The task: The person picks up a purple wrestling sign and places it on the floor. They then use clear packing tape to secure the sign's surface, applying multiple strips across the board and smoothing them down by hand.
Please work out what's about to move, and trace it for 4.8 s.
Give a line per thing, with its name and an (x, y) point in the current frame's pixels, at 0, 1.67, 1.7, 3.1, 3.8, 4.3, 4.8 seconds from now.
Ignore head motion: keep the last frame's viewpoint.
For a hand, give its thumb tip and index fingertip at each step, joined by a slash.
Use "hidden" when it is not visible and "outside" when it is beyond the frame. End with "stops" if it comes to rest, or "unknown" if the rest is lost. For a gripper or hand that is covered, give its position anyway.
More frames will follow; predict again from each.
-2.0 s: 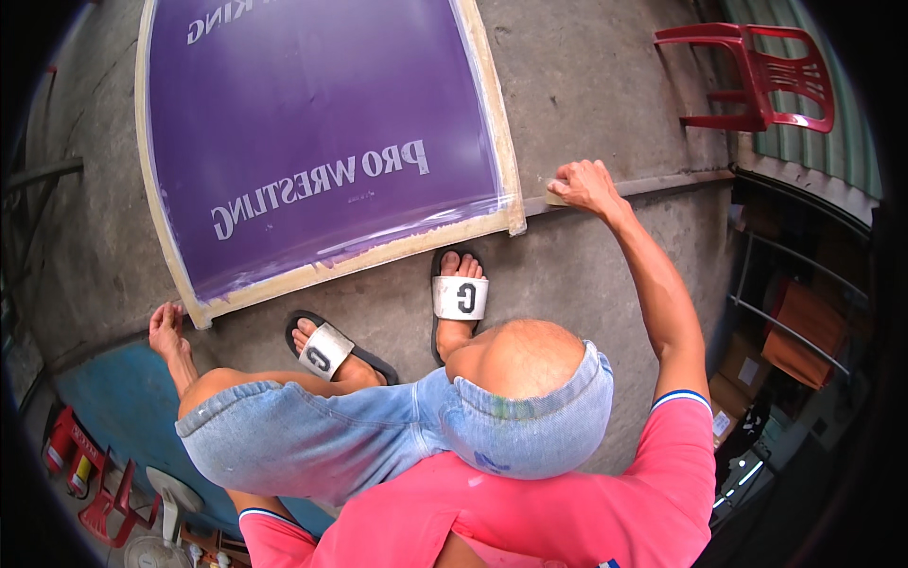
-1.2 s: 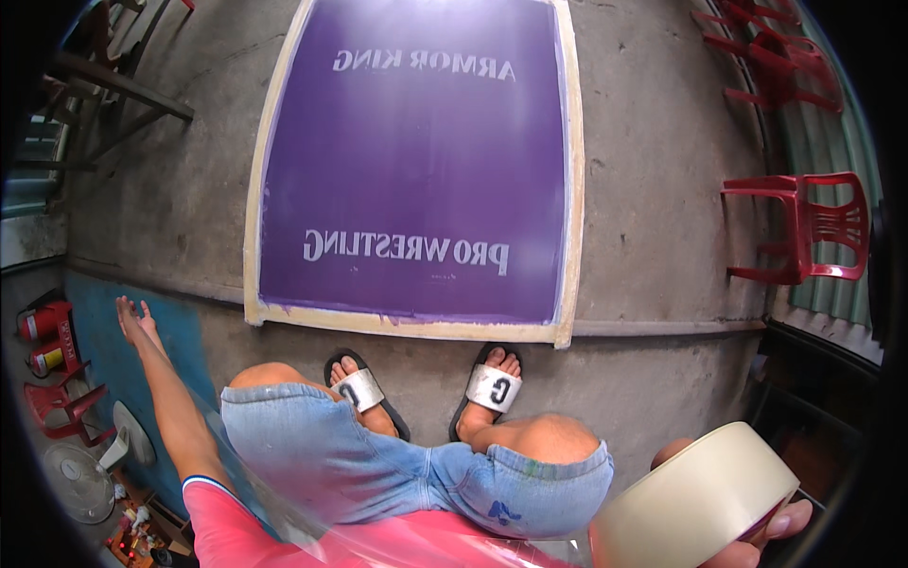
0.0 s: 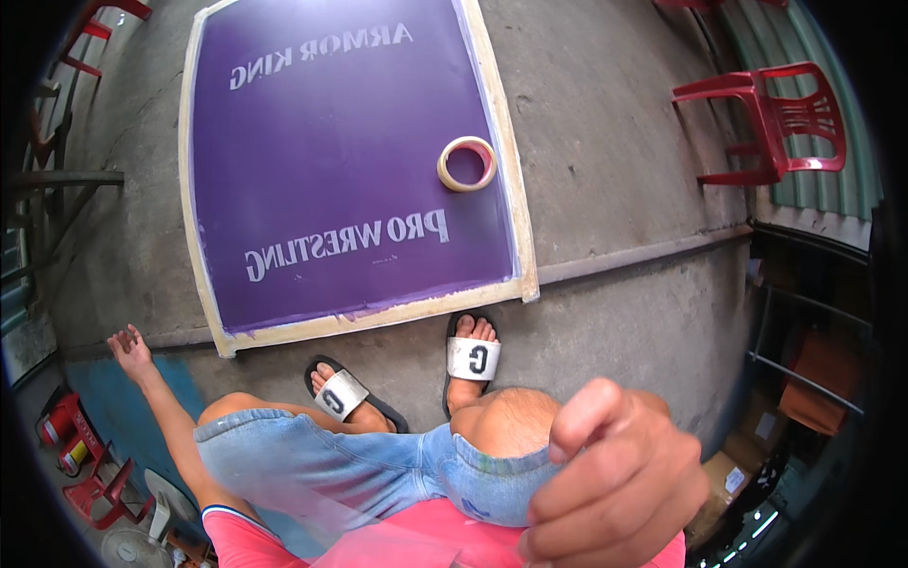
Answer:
roll of clear packing tape: (467, 163) (467, 163) (467, 163) (467, 163) (467, 163) (467, 163) (478, 210)
purple wood-framed wrestling sign: (348, 156) (348, 156) (348, 156) (348, 156) (337, 176) (364, 212) (357, 208)
strip of clear tape: (333, 518) (374, 317) (373, 317) (376, 315) hidden hidden hidden
left hand: (107, 336)/(107, 333) (207, 327)/(196, 327) (207, 327)/(196, 328) (344, 344)/(313, 300) (213, 313)/(204, 319) (238, 358)/(250, 368) (273, 254)/(272, 235)
right hand: (573, 551)/(579, 526) (550, 266)/(552, 268) (549, 266)/(551, 268) (420, 324)/(429, 273) (517, 263)/(543, 249) (554, 286)/(568, 273) (482, 236)/(484, 227)

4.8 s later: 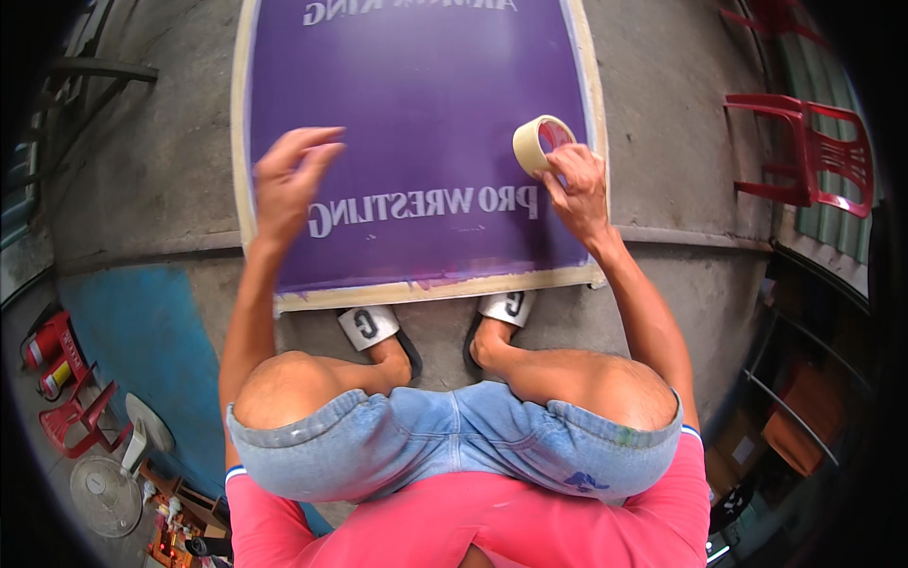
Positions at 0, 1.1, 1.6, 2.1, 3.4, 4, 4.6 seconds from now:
roll of clear packing tape: (543, 146) (549, 244) (643, 247) (693, 198) (573, 143) stops
strip of clear tape: hidden (394, 240) (451, 259) (428, 264) hidden (435, 229) (431, 270)
left hand: (327, 150)/(329, 132) (230, 228)/(230, 234) (224, 269)/(223, 275) (139, 301)/(140, 299) (108, 298)/(115, 295) (159, 254)/(160, 249) (244, 279)/(234, 284)
right hand: (543, 173)/(547, 163) (540, 264)/(545, 236) (625, 236)/(643, 235) (677, 221)/(689, 218) (558, 165)/(573, 147) (674, 210)/(672, 207) (614, 233)/(614, 235)

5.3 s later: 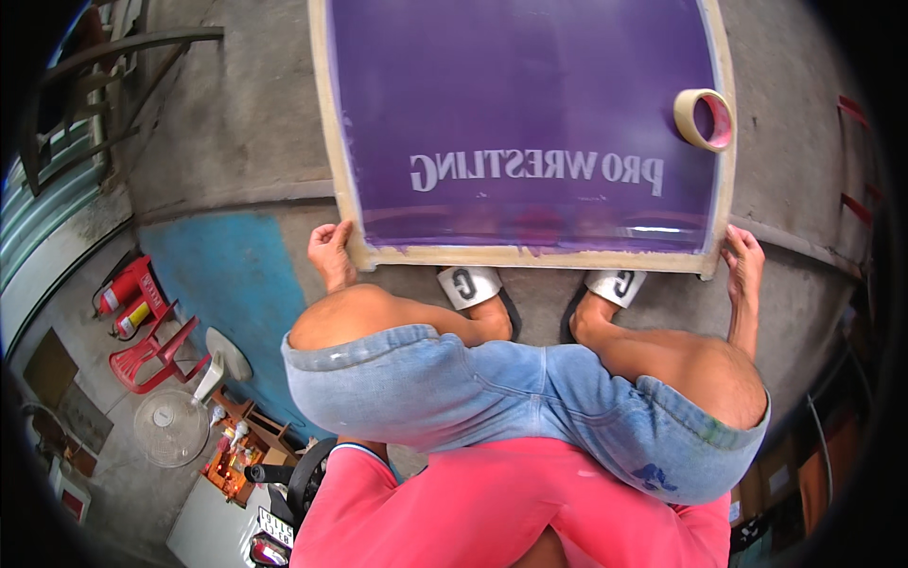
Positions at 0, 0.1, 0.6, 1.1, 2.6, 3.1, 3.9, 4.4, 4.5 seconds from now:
roll of clear packing tape: (704, 119) (704, 119) (704, 119) (704, 119) (704, 119) (704, 119) (635, 125) (570, 146) (585, 214)
left hand: (340, 229)/(329, 233) (338, 230)/(328, 233) (331, 225)/(324, 230) (408, 239)/(348, 207) (358, 208)/(338, 204) (342, 212)/(354, 217) (594, 155)/(593, 79) (527, 151)/(523, 147) (498, 177)/(495, 178)
right hand: (727, 221)/(725, 221) (723, 219)/(721, 219) (716, 218)/(718, 221) (687, 232)/(719, 208) (711, 209)/(718, 203) (713, 198)/(723, 206) (637, 161)/(641, 154) (581, 190)/(591, 170) (595, 217)/(609, 197)

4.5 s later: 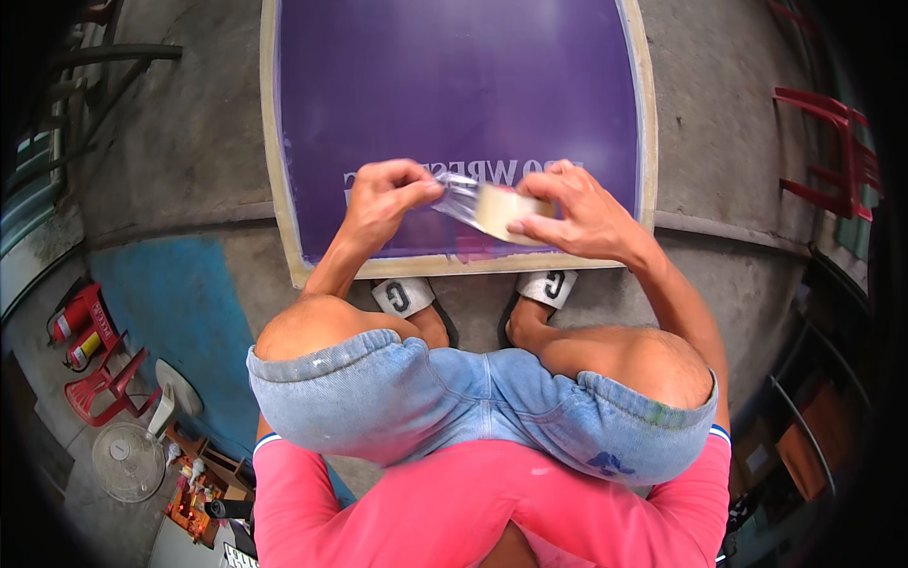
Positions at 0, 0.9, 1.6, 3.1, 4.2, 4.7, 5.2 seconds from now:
roll of clear packing tape: (511, 213) (576, 222) (586, 211) (546, 290) (530, 290) (527, 284) hidden
strip of clear tape: (457, 197) (465, 227) (474, 225) (442, 292) (435, 289) (432, 287) (450, 272)
left hand: (431, 185)/(428, 187) (379, 223)/(376, 226) (373, 219)/(370, 224) (332, 288)/(332, 290) unknown
right hand: (521, 218)/(535, 200) (582, 219)/(590, 215) (579, 198)/(596, 204) (544, 277)/(539, 215) (521, 268)/(525, 208) (516, 268)/(520, 209) (501, 261)/(520, 210)

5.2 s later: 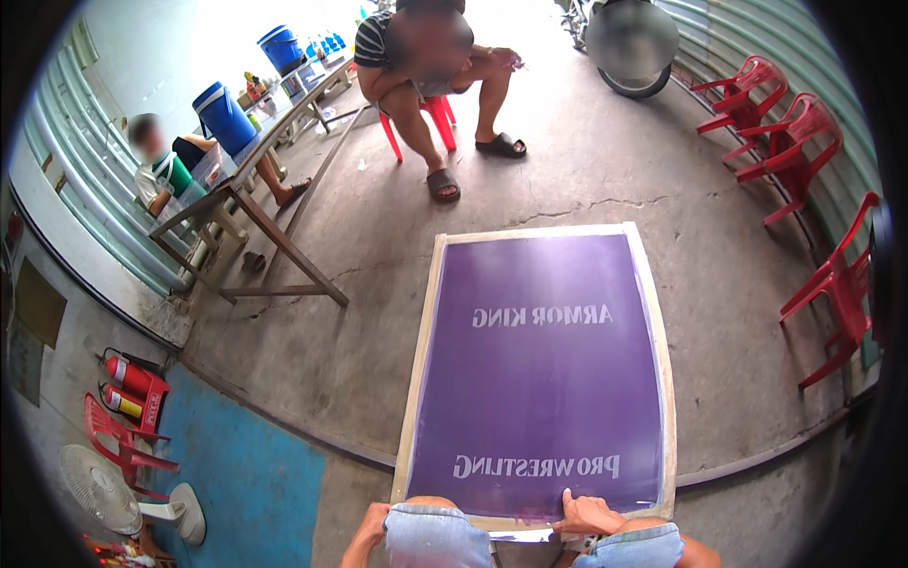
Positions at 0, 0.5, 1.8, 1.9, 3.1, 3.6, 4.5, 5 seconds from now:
roll of clear packing tape: hidden hidden (576, 546) (574, 546) (618, 471) (577, 542) (596, 530) (579, 542)
strip of clear tape: (511, 535) (508, 539) (488, 538) (487, 538) (522, 468) (497, 541) (511, 532) (496, 537)
left hand: (405, 517)/(406, 517) (386, 516)/(393, 520) (394, 515)/(398, 517) (395, 515)/(398, 517) (444, 456)/(443, 456) (419, 525)/(415, 527) (426, 513)/(422, 517) (413, 515)/(409, 518)
right hand: (553, 525)/(573, 492) (552, 532)/(569, 492) (566, 531)/(570, 496) (567, 532)/(568, 498) (613, 464)/(621, 464) (582, 535)/(582, 497) (600, 525)/(594, 495) (579, 525)/(575, 493)

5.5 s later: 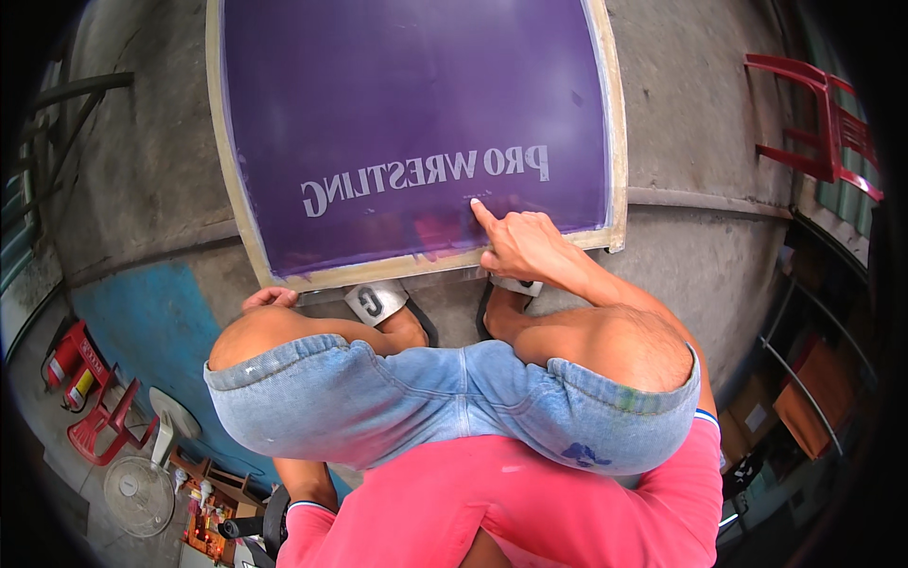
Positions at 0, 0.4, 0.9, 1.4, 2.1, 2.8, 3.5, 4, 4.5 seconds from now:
roll of clear packing tape: (504, 280) (506, 281) (506, 276) (529, 252) (562, 216) (555, 209) (752, 245) (755, 429) (809, 406)
strip of clear tape: (397, 288) (395, 288) (394, 284) (412, 262) (440, 226) (434, 225) (374, 414) (363, 505) (252, 492)
left hand: (293, 291)/(292, 295) (292, 292)/(289, 294) (294, 285)/(291, 288) (306, 265)/(310, 263) (340, 227)/(339, 230) (328, 234)/(326, 236) (133, 321)/(134, 315) (138, 358)/(134, 339) (153, 342)/(150, 322)
right hand: (496, 255)/(483, 201) (496, 255)/(483, 201) (496, 253)/(487, 200) (507, 235)/(507, 203) (553, 201)/(563, 201) (550, 195)/(560, 200) (687, 325)/(726, 307) (765, 362)/(785, 495) unknown

